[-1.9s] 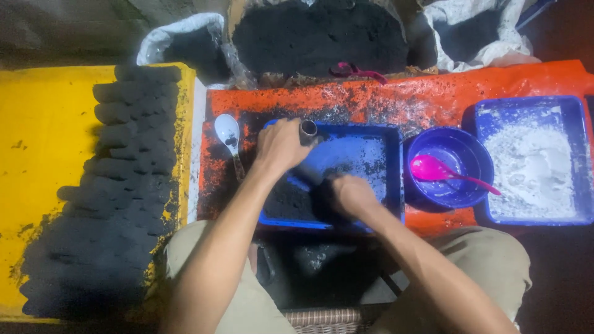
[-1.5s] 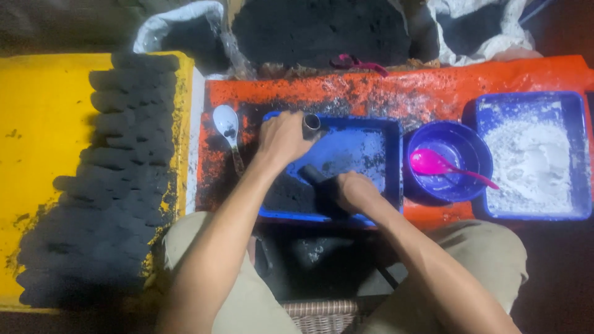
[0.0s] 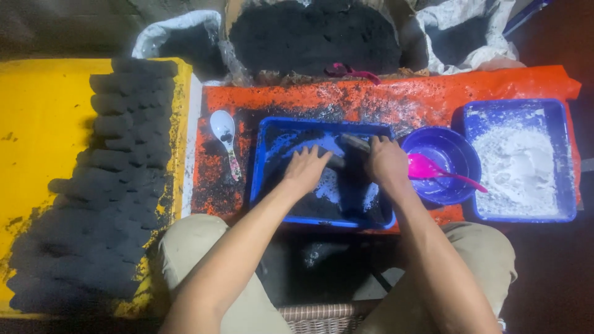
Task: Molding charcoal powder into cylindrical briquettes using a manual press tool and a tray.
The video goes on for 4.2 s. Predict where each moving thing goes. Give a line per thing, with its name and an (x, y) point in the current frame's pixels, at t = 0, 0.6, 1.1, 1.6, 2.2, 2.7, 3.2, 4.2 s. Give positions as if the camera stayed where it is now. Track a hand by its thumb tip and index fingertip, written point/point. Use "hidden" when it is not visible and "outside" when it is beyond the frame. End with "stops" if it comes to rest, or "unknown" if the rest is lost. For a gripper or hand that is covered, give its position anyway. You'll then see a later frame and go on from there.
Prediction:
dark cylindrical press rod: (327, 156) (348, 150) (356, 161) stops
damp black charcoal mixture: (311, 206) (311, 206) (311, 206) (301, 216) (296, 218) (287, 211) (283, 208) (275, 193)
left hand: (316, 176)/(329, 153) (316, 163)/(308, 148) (263, 156)/(258, 146) (261, 182)/(258, 177) (256, 210)/(253, 210) (254, 212)/(253, 210) (254, 206)/(251, 202) (250, 201)/(247, 195)
right hand: (373, 159)/(373, 145) (365, 163)/(367, 150) (365, 196)/(366, 203) (324, 216)/(332, 212) (320, 217)/(323, 211) (306, 213)/(308, 203) (295, 216)/(295, 211) (266, 159)/(264, 143)

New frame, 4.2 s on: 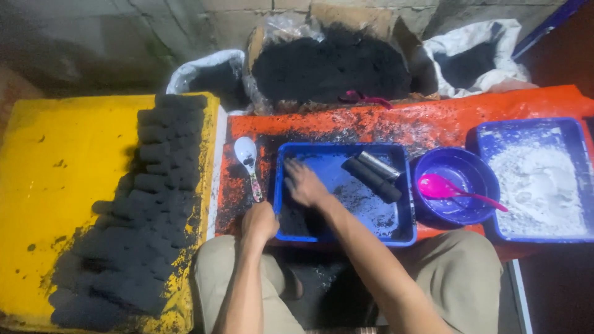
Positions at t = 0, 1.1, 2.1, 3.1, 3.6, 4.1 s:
damp black charcoal mixture: (296, 212) (296, 218) (301, 179) (312, 184) (317, 180) (313, 178)
left hand: (272, 219)/(269, 214) (273, 219)/(271, 213) (276, 220)/(271, 215) (285, 194)/(285, 193) (286, 192)/(289, 192) (289, 191)/(290, 191)
right hand: (286, 179)/(284, 165) (290, 235)/(280, 218) (292, 202)/(298, 167) (317, 188)/(315, 177) (321, 179)/(319, 170) (319, 177)/(315, 167)

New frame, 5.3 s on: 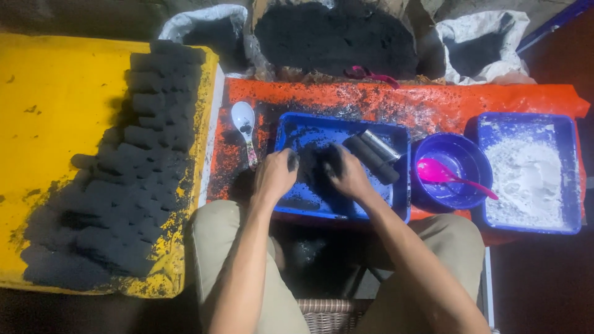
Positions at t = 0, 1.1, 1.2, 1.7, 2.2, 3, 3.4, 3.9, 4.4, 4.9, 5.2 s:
blue charcoal mixing tray: (342, 167) (341, 167) (341, 168) (341, 167) (340, 168) (340, 168) (340, 167) (340, 166) (339, 164) (336, 157) (335, 157)
damp black charcoal mixture: (329, 160) (321, 153) (325, 150) (336, 148) (343, 145) (344, 144) (339, 145) (319, 164) (321, 166) (290, 142) (284, 166)
left hand: (294, 163)/(294, 161) (293, 164)/(295, 164) (293, 165)/(295, 164) (293, 164)/(294, 161) (293, 166)/(295, 159) (293, 166)/(295, 158) (293, 167)/(295, 159) (291, 166)/(294, 159) (291, 162)/(293, 157) (287, 151)/(287, 153) (269, 144)/(267, 146)
right hand: (318, 167)/(327, 146) (323, 159)/(325, 147) (325, 152)/(327, 147) (338, 154)/(337, 145) (341, 146)/(335, 135) (345, 146)/(344, 142) (336, 146)/(336, 140) (345, 162)/(343, 153) (327, 183)/(340, 154) (289, 175)/(291, 126) (280, 191)/(276, 151)

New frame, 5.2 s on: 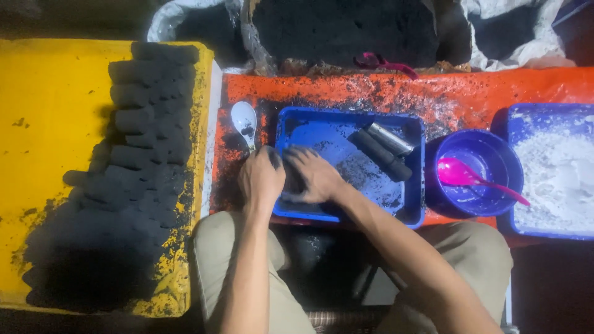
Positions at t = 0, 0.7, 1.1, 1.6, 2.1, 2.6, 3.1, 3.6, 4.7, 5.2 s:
blue charcoal mixing tray: (349, 166) (352, 169) (352, 169) (350, 171) (358, 174) (355, 177) stops
damp black charcoal mixture: (292, 176) (314, 182) (325, 176) (297, 196) (343, 175) (351, 162) (352, 160) (356, 157) (359, 154) (362, 153)
left hand: (275, 154)/(273, 155) (277, 178)/(280, 169) (278, 180)/(279, 174) (281, 181)/(277, 172) (286, 185)/(283, 174) (282, 187)/(280, 177) stops
right hand: (288, 203)/(284, 157) (315, 187)/(310, 176) (322, 222)/(321, 160) (292, 209)/(281, 190) (342, 184)/(339, 169) (348, 172)/(345, 162) (344, 157)/(343, 156) (348, 160)/(346, 151) (353, 156)/(352, 147) (351, 154)/(347, 140)

